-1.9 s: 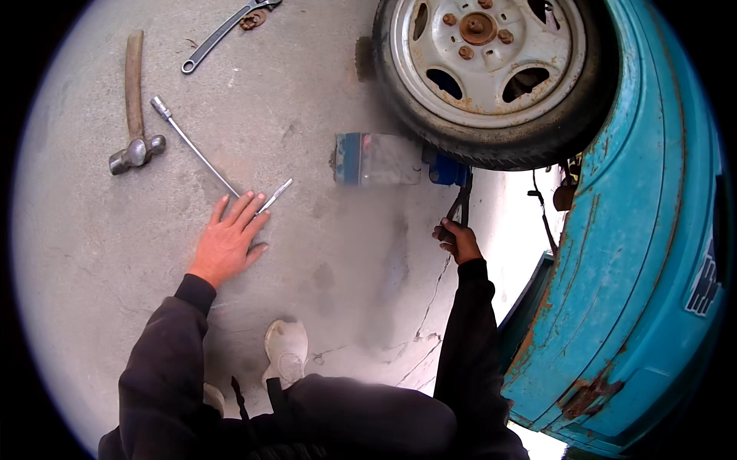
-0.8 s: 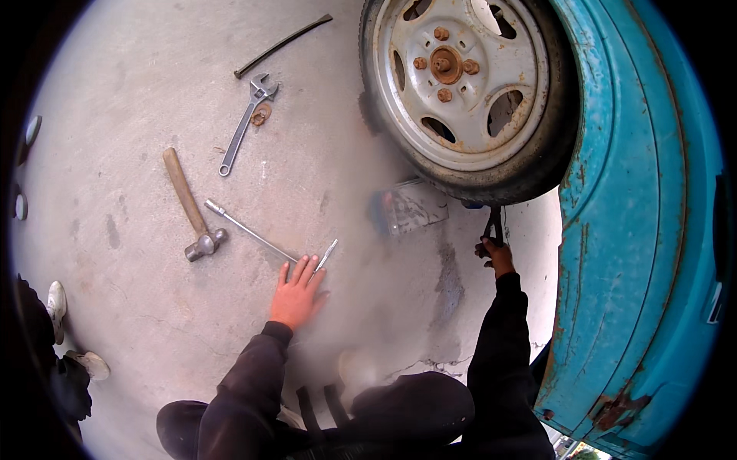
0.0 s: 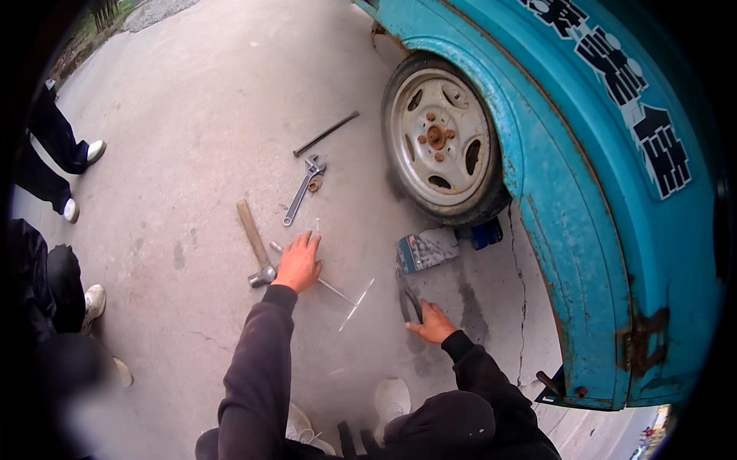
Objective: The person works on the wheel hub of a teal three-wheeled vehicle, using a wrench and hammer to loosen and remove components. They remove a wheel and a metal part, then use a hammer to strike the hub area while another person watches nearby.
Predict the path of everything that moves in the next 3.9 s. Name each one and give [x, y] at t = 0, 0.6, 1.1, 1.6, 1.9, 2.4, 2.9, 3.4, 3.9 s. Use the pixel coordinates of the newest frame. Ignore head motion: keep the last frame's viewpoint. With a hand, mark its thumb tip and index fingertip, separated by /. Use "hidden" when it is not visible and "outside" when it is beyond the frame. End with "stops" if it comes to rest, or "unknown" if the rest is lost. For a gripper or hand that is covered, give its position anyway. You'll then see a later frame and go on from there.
left hand: [320, 262]/[317, 235] [289, 272]/[286, 256] [230, 168]/[226, 147] outside outside outside outside outside outside
right hand: [409, 323]/[422, 300] outside unknown

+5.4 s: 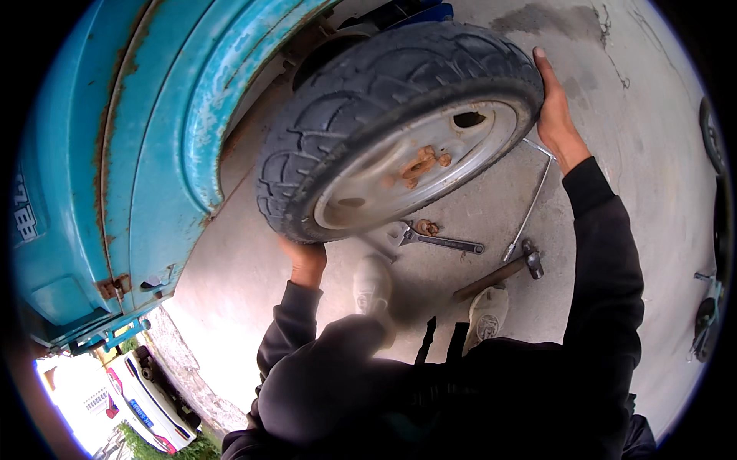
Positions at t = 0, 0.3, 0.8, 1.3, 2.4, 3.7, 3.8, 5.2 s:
wheel with black tire and rusty white rim: [400, 136] [389, 158] [331, 215] [291, 222] [248, 327] hidden hidden hidden
left hand: [277, 213]/[287, 193] [235, 249]/[252, 190] [219, 319]/[222, 291] [221, 336]/[196, 308] [235, 393]/[237, 396] [247, 273]/[246, 260] [244, 249]/[245, 237] [290, 76]/[322, 71]
right hand: [542, 50]/[511, 56] [528, 99]/[498, 75] [264, 320]/[244, 293] [279, 327]/[229, 313] [387, 239]/[388, 223] [356, 186]/[341, 192] [362, 181]/[347, 186] [334, 57]/[362, 64]

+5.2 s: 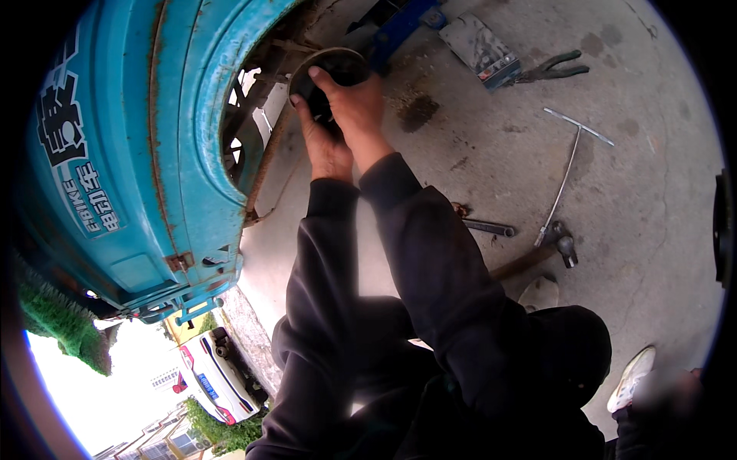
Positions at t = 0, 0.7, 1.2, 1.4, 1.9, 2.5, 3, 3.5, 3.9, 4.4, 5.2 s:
curved dark brake shoe: [326, 98] [335, 107] [341, 118] [368, 129] [446, 181] [618, 191] [672, 211] stops
left hand: [291, 97]/[325, 83] [311, 111]/[347, 93] [324, 108]/[343, 98] [361, 130]/[376, 125] [426, 194]/[410, 176] [428, 309]/[449, 276] [426, 301]/[436, 259] [390, 170]/[389, 137] [334, 125]/[317, 106] [318, 124]/[310, 118] [311, 101]/[300, 104]
right hand: [318, 74]/[356, 69] [346, 70]/[359, 69] [339, 87]/[363, 88] [365, 110]/[389, 106] [458, 170]/[452, 174] [614, 224]/[594, 197] [425, 134]/[433, 120] [575, 130]/[591, 127] [542, 90]/[561, 94] [536, 91]/[551, 90] [620, 129]/[628, 127]

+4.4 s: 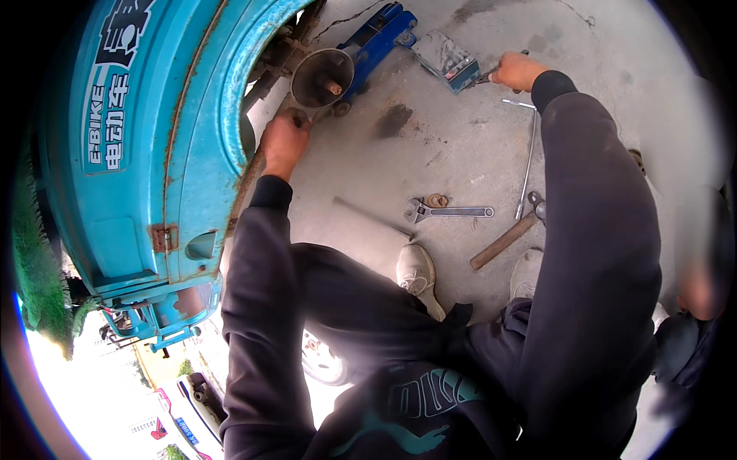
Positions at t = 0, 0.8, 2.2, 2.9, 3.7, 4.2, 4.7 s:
left hand: [311, 117]/[303, 114] [306, 98]/[295, 101] [310, 94]/[303, 92] [291, 151]/[278, 137] [284, 157]/[257, 142] [285, 155]/[259, 139] [269, 133]/[263, 128]
right hand: [493, 76]/[506, 76] [569, 99]/[577, 99] [530, 84]/[540, 87] [475, 100]/[485, 94] [451, 197]/[457, 167] [486, 228]/[489, 214] [478, 223]/[479, 219]

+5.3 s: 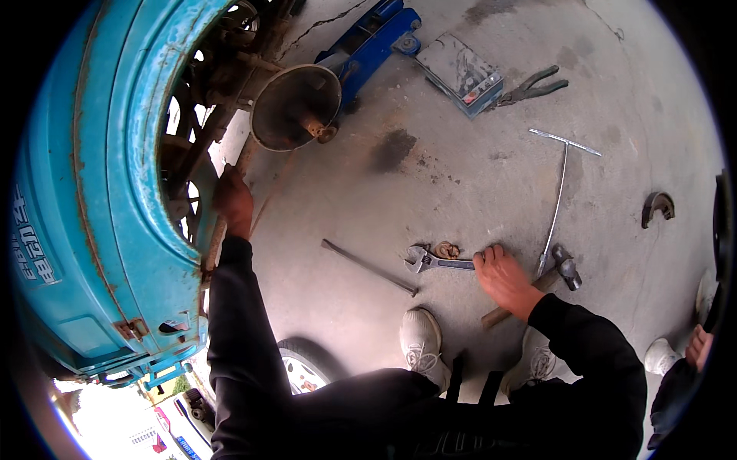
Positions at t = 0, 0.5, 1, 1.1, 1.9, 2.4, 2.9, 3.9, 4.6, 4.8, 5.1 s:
silver adjustable wrench: [456, 263] [457, 261] [472, 210] [454, 135] hidden hidden hidden [292, 37] [453, 181] [421, 201] [422, 201]
left hand: [235, 168]/[234, 172] [231, 152]/[236, 163] [235, 149]/[241, 164] [234, 150]/[241, 165] [234, 153]/[241, 166] [234, 150]/[241, 161] [229, 154]/[237, 165] [227, 159]/[238, 171] [238, 165]/[233, 169] [233, 168]/[228, 170] [237, 161]/[234, 162]
right hand: [488, 270]/[489, 262] [493, 266]/[492, 257] [499, 204]/[505, 205] [487, 140]/[489, 148] [282, 36]/[275, 31] [266, 39]/[271, 35] [263, 38]/[267, 32] [300, 28]/[305, 28] [480, 185]/[487, 188] [437, 234]/[440, 235] [411, 223]/[405, 218]

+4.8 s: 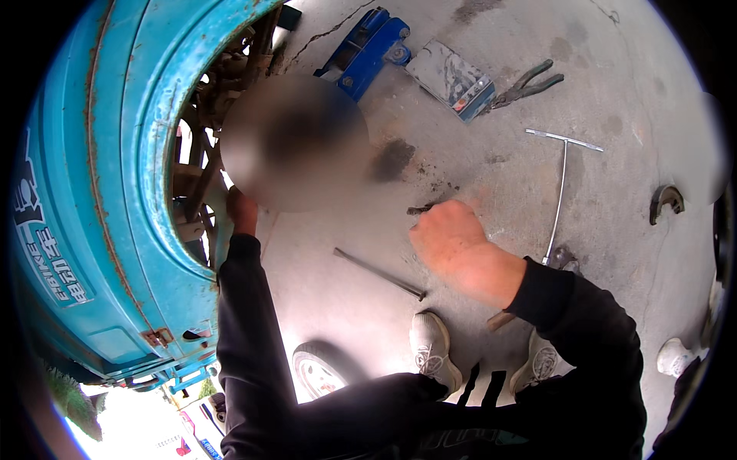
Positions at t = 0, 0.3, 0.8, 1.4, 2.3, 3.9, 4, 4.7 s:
silver adjustable wrench: [424, 209] [426, 209] [429, 207] [433, 206] [438, 211] [418, 168] [418, 169] [267, 270]
left hand: [256, 181]/[252, 183] [258, 176]/[256, 177] [268, 167]/[266, 170] [302, 195]/[283, 182] [310, 185]/[308, 184] [304, 230]/[295, 217] [305, 234]/[298, 221] [198, 243]/[243, 239]
right hand: [439, 241]/[443, 242] [414, 231]/[409, 227] [413, 204]/[413, 200] [452, 201]/[456, 199] [458, 218]/[463, 215] [360, 133]/[376, 141] [362, 132]/[376, 143] [256, 279]/[272, 277]

